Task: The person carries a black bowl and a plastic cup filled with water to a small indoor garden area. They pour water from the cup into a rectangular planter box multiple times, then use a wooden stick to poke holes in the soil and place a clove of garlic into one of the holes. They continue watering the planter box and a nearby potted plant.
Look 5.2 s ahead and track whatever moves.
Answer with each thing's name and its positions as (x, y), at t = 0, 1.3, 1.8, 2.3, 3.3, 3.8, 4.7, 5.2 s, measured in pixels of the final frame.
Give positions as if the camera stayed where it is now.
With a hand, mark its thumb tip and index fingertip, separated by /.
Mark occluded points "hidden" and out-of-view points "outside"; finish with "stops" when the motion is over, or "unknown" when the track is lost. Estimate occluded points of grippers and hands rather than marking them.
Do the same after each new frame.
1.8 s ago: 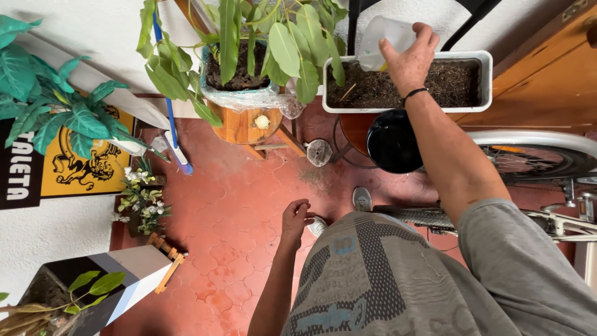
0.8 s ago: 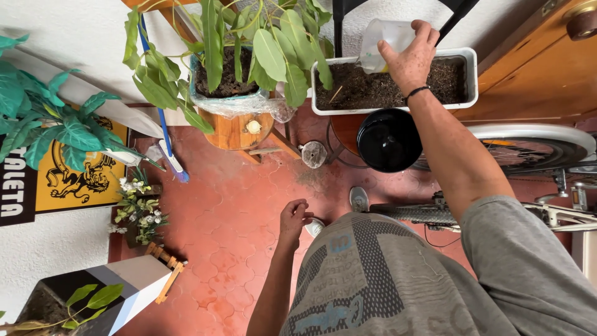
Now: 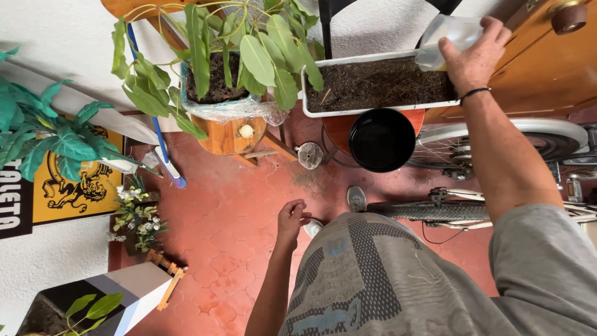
translucent plastic cup: (446, 42) (360, 46) (439, 52) (382, 135) (379, 139) (394, 96) (398, 81) (442, 77)
right hand: (444, 39)/(483, 22) (350, 62)/(374, 29) (423, 79)/(449, 41) (380, 159)/(388, 128) (384, 139)/(404, 120) (408, 92)/(432, 85) (397, 81)/(426, 59) (438, 77)/(475, 56)

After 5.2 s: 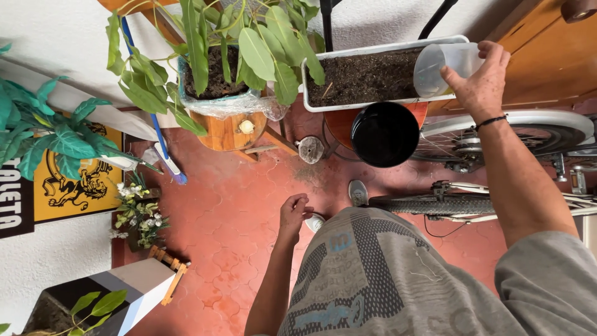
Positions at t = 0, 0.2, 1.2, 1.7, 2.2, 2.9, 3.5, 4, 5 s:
translucent plastic cup: (446, 69) (430, 72) (369, 49) (443, 35) (449, 44) (383, 133) (377, 132) (379, 139) (379, 139)
thin wooden stick: (327, 91) (327, 91) (327, 91) (327, 91) (327, 91) (327, 91) (327, 91) (327, 91) (361, 70)
left hand: (305, 199)/(306, 196) (305, 197)/(307, 194) (300, 204)/(303, 200) (306, 198)/(309, 194) (311, 196)/(314, 193) (315, 194)/(317, 191) (314, 191)/(316, 189) (310, 179)/(310, 179) (254, 137)/(254, 122)
right hand: (442, 69)/(480, 47) (428, 70)/(463, 48) (362, 55)/(390, 23) (436, 39)/(474, 9) (436, 76)/(464, 36) (382, 149)/(398, 115) (374, 154)/(383, 129) (347, 107)/(348, 81) (369, 70)/(363, 70)

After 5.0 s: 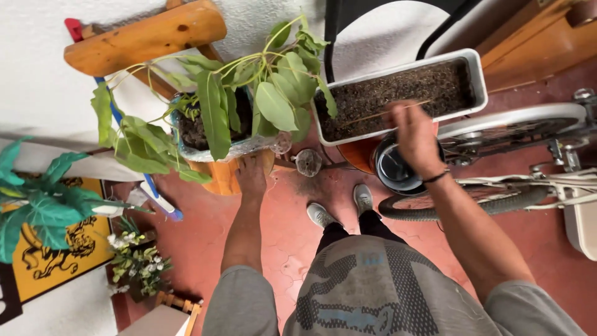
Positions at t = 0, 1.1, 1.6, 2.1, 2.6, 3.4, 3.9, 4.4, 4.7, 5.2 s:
thin wooden stick: (392, 111) (363, 97) (359, 95) (354, 92) (350, 90) (381, 86) (380, 90) (402, 86) (417, 84) (447, 79)
round pale garlic bulb: hidden (290, 227) (299, 222) (297, 223) (297, 226) (299, 225) (302, 221) (307, 207) (337, 150) (356, 104)
left hand: (261, 173)/(259, 157) (299, 230)/(285, 221) (307, 225)/(292, 215) (305, 225)/(291, 215) (305, 228)/(290, 219) (307, 227)/(293, 217) (311, 224)/(296, 214) (313, 206)/(299, 197) (347, 158)/(335, 141) (358, 115)/(351, 99)
right hand: (397, 108)/(388, 107) (363, 94)/(364, 90) (352, 92)/(351, 90) (351, 93)/(353, 90) (342, 105)/(344, 103) (389, 72)/(386, 77) (368, 100)/(369, 94) (367, 109)/(366, 107) (352, 109)/(353, 107) (434, 80)/(424, 83)

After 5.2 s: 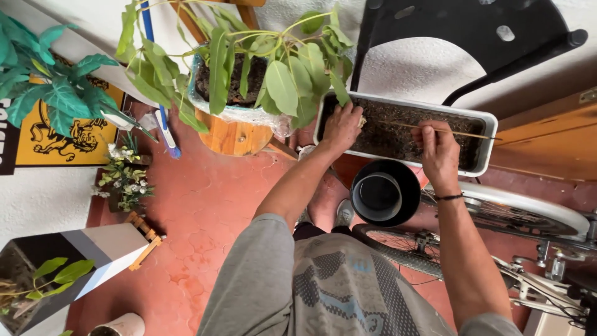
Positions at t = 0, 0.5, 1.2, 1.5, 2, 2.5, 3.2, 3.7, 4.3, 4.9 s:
thin wooden stick: (438, 130) (408, 130) (383, 122) (379, 120) (374, 121) (370, 120) (375, 121) (421, 136) (414, 137) (407, 128)
left hand: (359, 131)/(358, 113) (351, 128)/(350, 115) (356, 127)/(359, 114) (357, 126)/(359, 115) (357, 125)/(356, 117) (356, 120)/(353, 123) (358, 118)/(354, 122) (345, 145)/(344, 139) (338, 154)/(334, 145) (341, 157)/(336, 146)
right hand: (430, 127)/(421, 126) (401, 128)/(396, 127) (365, 127)/(369, 118) (364, 127)/(370, 118) (360, 125)/(365, 119) (360, 128)/(364, 120) (354, 127)/(365, 117) (400, 128)/(401, 124) (394, 129)/(393, 126) (386, 121)/(385, 117)

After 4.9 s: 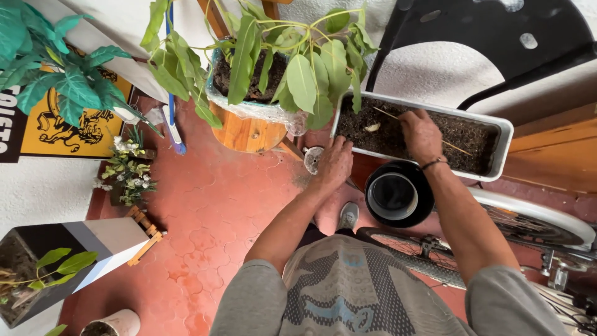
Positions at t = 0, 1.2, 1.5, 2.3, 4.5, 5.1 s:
thin wooden stick: (422, 131) (414, 148) (419, 150) (414, 141) hidden (498, 191)
left hand: (354, 157)/(350, 146) (354, 156)/(351, 147) (353, 155)/(350, 147) (353, 157)/(350, 150) (250, 137)/(256, 127) (282, 162)/(282, 157)
right hand: (401, 123)/(400, 118) (391, 144)/(391, 139) (397, 142)/(397, 138) (415, 145)/(413, 142) unknown

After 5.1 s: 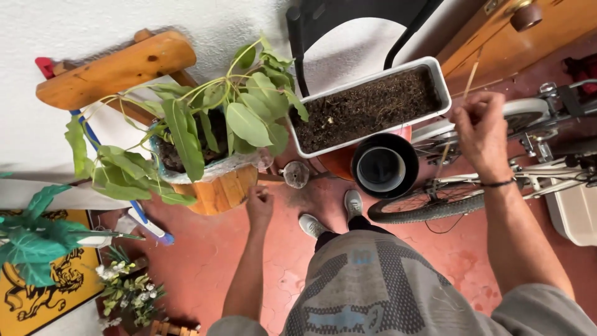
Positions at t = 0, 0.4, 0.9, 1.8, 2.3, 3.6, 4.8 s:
thin wooden stick: (460, 112) (426, 109) (434, 83) (403, 119) hidden hidden (417, 109)
small garlic clove: hidden (301, 177) (352, 142) (351, 155) (331, 168) (326, 177) (384, 102)
left hand: (268, 194)/(265, 190) (306, 182)/(301, 170) (358, 147)/(353, 135) (355, 160)/(350, 147) (335, 171)/(329, 162) (330, 180)/(323, 172) (381, 106)/(382, 100)
right hand: (459, 109)/(470, 102) (429, 93)/(423, 90) (426, 82)/(425, 83) (375, 91)/(377, 89) (373, 103)/(373, 101) (366, 103)/(368, 101) (402, 112)/(399, 107)

